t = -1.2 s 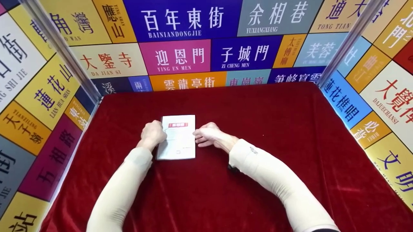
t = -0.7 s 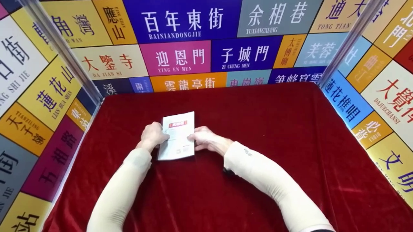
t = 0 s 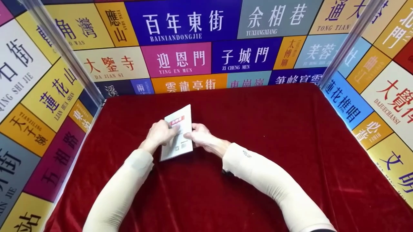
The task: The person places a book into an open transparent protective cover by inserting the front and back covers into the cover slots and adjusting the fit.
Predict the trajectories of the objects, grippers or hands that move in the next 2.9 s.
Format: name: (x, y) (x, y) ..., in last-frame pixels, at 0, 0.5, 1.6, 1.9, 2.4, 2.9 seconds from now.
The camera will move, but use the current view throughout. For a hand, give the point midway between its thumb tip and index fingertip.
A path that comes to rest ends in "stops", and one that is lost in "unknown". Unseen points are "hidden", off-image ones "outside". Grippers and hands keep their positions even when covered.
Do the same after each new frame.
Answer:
small white paperback book: (177, 133) (177, 128) (194, 115) (205, 118) (218, 129) (221, 132)
left hand: (179, 129) (186, 118) (193, 106) (202, 113) (211, 126) (214, 132)
right hand: (187, 131) (180, 127) (206, 118) (221, 119) (233, 127) (236, 130)

